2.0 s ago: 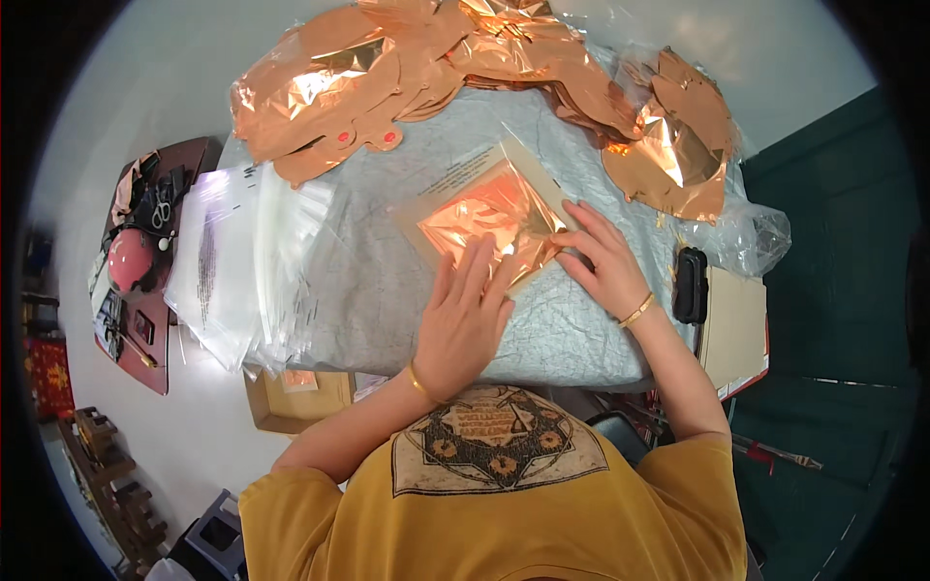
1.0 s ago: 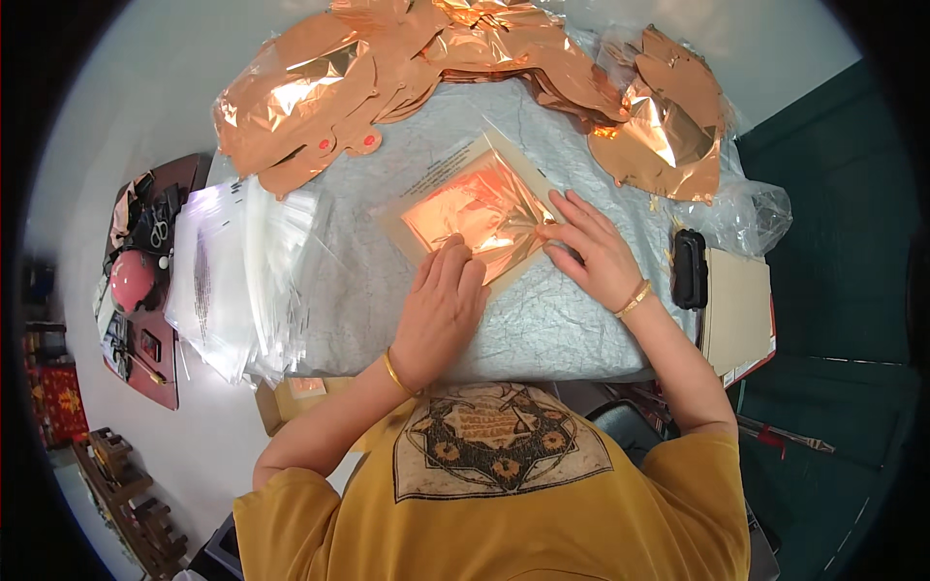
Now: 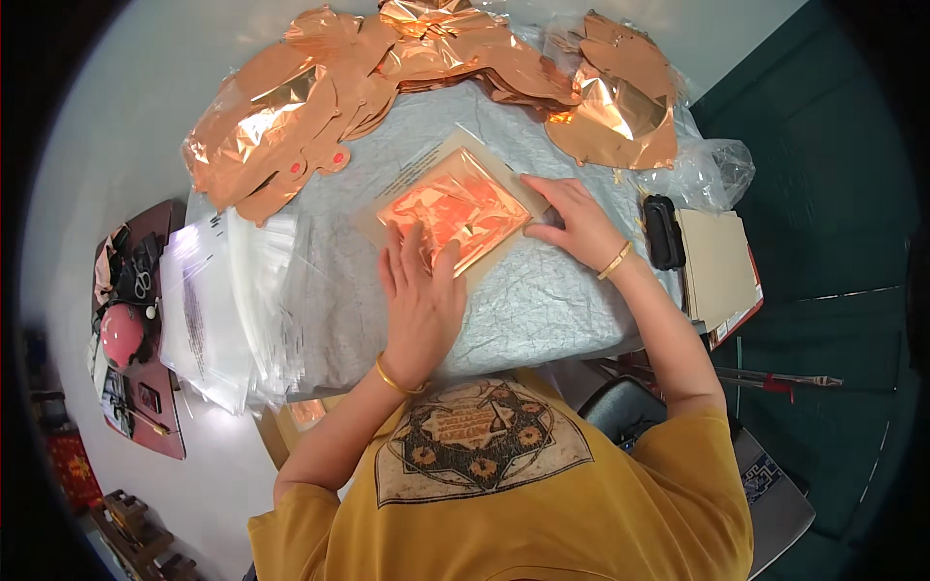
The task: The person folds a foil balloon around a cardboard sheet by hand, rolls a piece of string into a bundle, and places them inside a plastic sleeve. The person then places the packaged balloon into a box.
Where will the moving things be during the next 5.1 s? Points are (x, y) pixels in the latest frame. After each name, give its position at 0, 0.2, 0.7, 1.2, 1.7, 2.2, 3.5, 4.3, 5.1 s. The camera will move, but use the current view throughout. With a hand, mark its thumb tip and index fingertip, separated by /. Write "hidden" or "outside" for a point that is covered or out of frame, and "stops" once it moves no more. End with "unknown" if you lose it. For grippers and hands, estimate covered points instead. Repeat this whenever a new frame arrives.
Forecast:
copper foil balloon on cardboard in clear plastic sleeve: (453, 212) (452, 215) (480, 298) (485, 330) (481, 321) (484, 322) (475, 360) (468, 350) (455, 317)
left hand: (453, 277)/(450, 245) (445, 283)/(444, 241) (435, 358)/(460, 325) (455, 399)/(468, 346) (457, 388)/(458, 328) (460, 387)/(456, 323) (399, 357)/(401, 368) (388, 364)/(395, 372) (396, 387)/(379, 356)
right hand: (531, 235)/(525, 179) (535, 237)/(529, 188) (560, 297)/(549, 289) (561, 342)/(559, 331) (545, 375)/(561, 318) (567, 324)/(554, 327) (560, 358)/(547, 361) (546, 358)/(533, 360) (536, 371)/(535, 369)

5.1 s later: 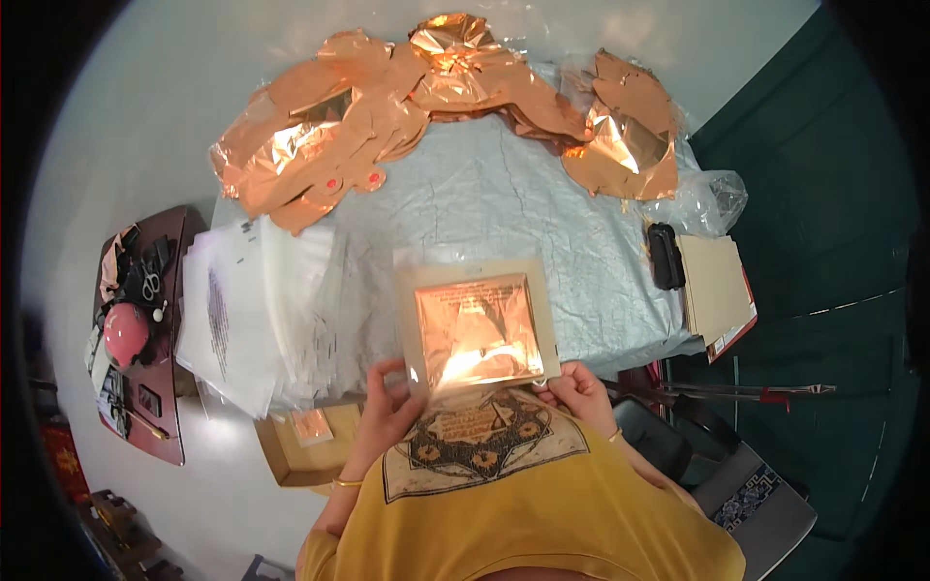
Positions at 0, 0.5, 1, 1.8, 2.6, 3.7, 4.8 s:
copper foil balloon on cardboard in clear plastic sleeve: (477, 330) (477, 315) (485, 325) (487, 322) (500, 332) (483, 307) (476, 281)
left hand: (419, 394)/(403, 364) (430, 390)/(406, 343) (432, 396)/(412, 364) (447, 402)/(429, 379) (475, 428)/(465, 406) (497, 357)/(488, 307) (492, 332)/(484, 293)
right hand: (551, 381)/(549, 379) (554, 358)/(541, 363) (550, 374)/(538, 379) (539, 362)/(525, 369) (539, 368)/(531, 373) (514, 361)/(500, 365) (537, 318)/(539, 296)

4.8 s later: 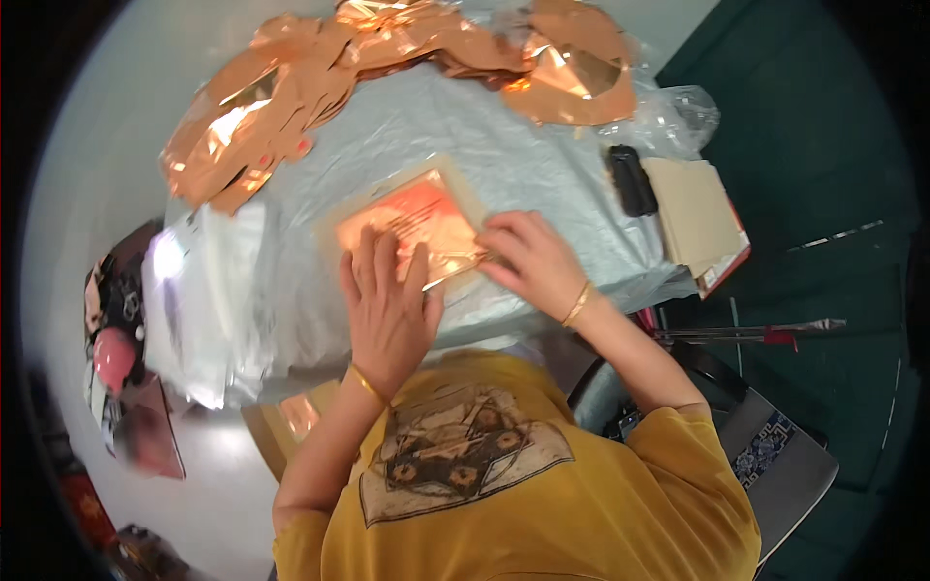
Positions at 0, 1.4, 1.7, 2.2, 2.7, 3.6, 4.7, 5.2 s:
copper foil balloon on cardboard in clear plastic sleeve: (408, 235) (401, 232) (404, 226) (404, 229) (404, 231) (411, 255) stops
left hand: (436, 289)/(419, 247) (437, 280)/(435, 236) (437, 278)/(444, 229) (433, 273)/(442, 228) (444, 290)/(420, 263) (416, 334)/(412, 311) (406, 329)/(401, 305) (402, 338)/(415, 301)
right hand: (485, 268)/(482, 242) (674, 117)/(686, 118) (581, 290)/(586, 291) (521, 280)/(532, 279) (504, 259)/(511, 249) (492, 318)/(485, 283) (471, 335)/(462, 315) (470, 343)/(455, 335)

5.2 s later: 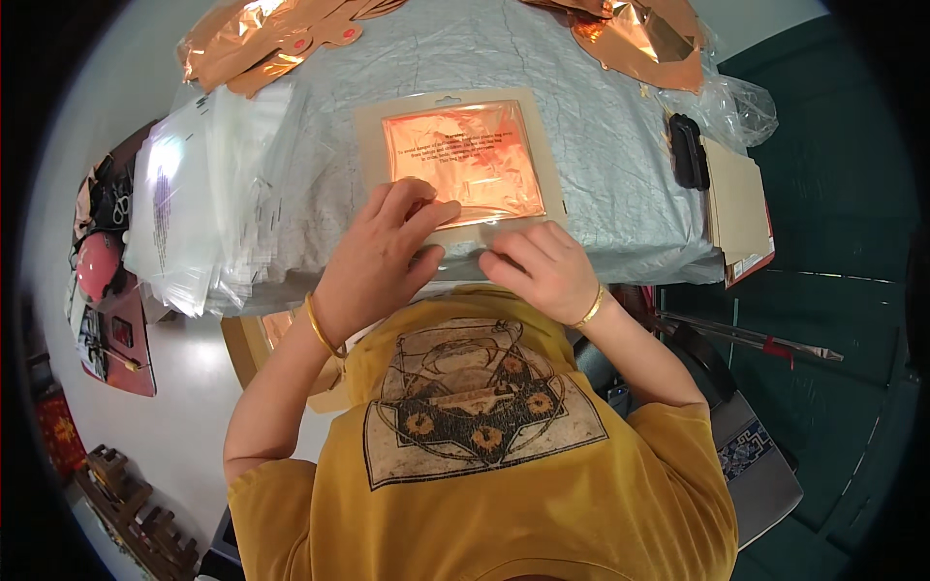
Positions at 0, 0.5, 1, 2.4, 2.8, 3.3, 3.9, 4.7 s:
copper foil balloon on cardboard in clear plastic sleeve: (461, 166) (462, 162) (464, 162) (468, 163) (457, 165) (457, 166) (488, 167) (478, 182)
left hand: (429, 252)/(455, 212) (421, 245)/(457, 207) (426, 245)/(454, 208) (448, 272)/(457, 220) (444, 278)/(461, 222) (419, 233)/(433, 214) (410, 241)/(396, 213) (433, 261)/(431, 206)
right hand: (503, 272)/(491, 260) (479, 261)/(463, 245) (483, 269)/(475, 262) (552, 297)/(555, 291) (521, 265)/(521, 228) (528, 231)/(539, 222) (550, 232)/(565, 216) (536, 236)/(555, 219)

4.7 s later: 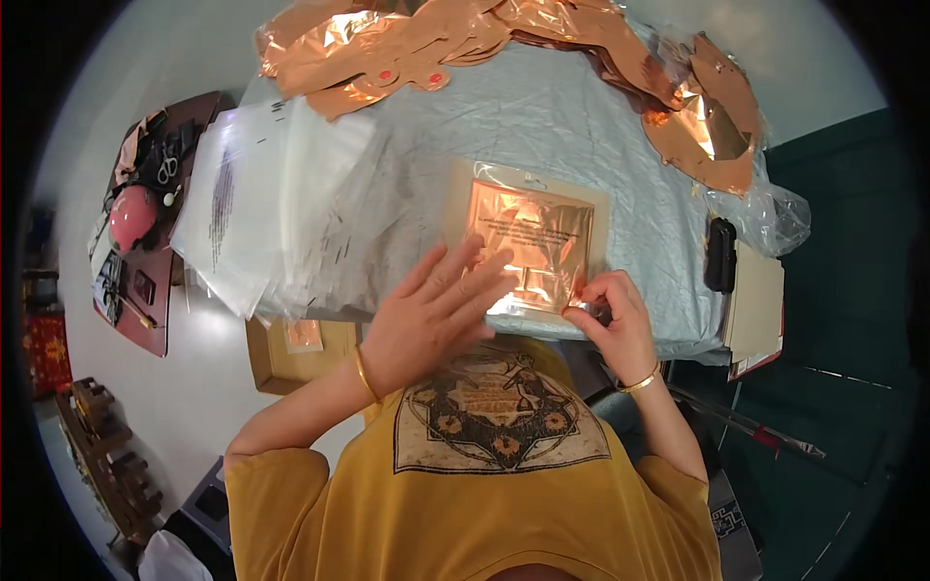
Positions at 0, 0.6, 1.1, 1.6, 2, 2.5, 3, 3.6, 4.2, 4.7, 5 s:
copper foil balloon on cardboard in clear plastic sleeve: (527, 247) (518, 243) (514, 234) (523, 240) (265, 304) (276, 373) (300, 331) stops
left hand: (480, 322)/(489, 275) (483, 338)/(503, 279) (473, 307)/(488, 253) (482, 236)/(469, 200) (200, 426)/(181, 404) (259, 412)/(259, 409) (237, 351)/(239, 346) (214, 360)/(213, 344) (233, 330)/(233, 315) (236, 326)/(235, 314) (344, 362)/(347, 349)
right hand: (572, 313)/(591, 302) (536, 363)/(545, 295) (574, 350)/(592, 302) (584, 327)/(593, 290) (607, 285)/(598, 256) (536, 292)/(521, 269) (553, 304)/(545, 283) (560, 296)/(551, 278) (560, 295)/(549, 278) (575, 296)/(563, 277) (546, 372)/(530, 354)

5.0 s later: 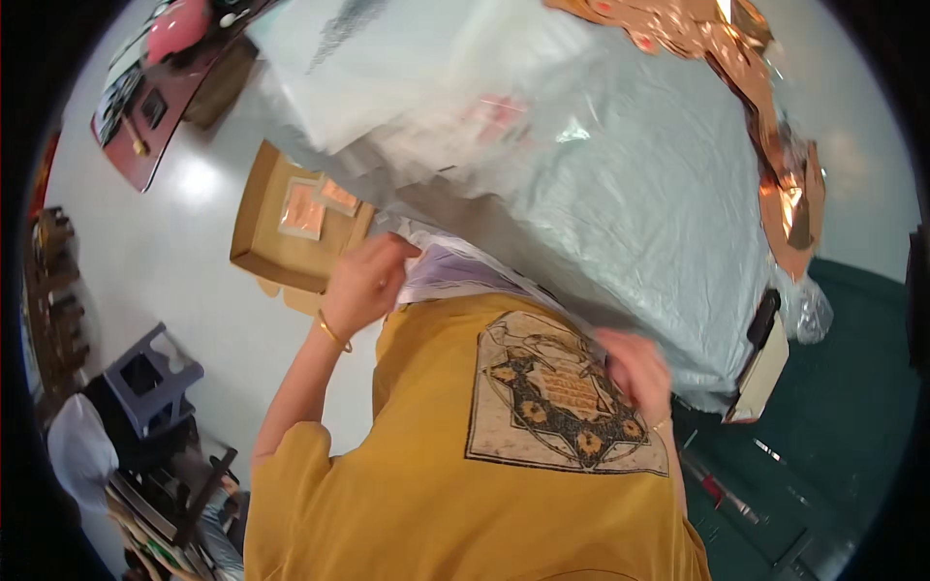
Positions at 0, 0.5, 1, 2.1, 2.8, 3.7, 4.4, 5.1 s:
white ribbon string: (472, 259) (489, 280) (460, 244) (502, 283) (523, 290) (538, 289) (538, 283) (571, 280)
left hand: (397, 258)/(410, 245) (480, 285)/(499, 255) (451, 236)/(460, 229) (480, 274)/(484, 262) (534, 303)/(532, 291) (563, 299)/(561, 291) (567, 291)/(564, 285) (587, 301)/(591, 292)
right hand: (621, 355)/(617, 332) (539, 320)/(547, 313) (546, 316)/(550, 310) (604, 357)/(600, 351) (557, 298)/(555, 295) (580, 306)/(583, 302) (583, 306)/(584, 297) (650, 331)/(649, 324)

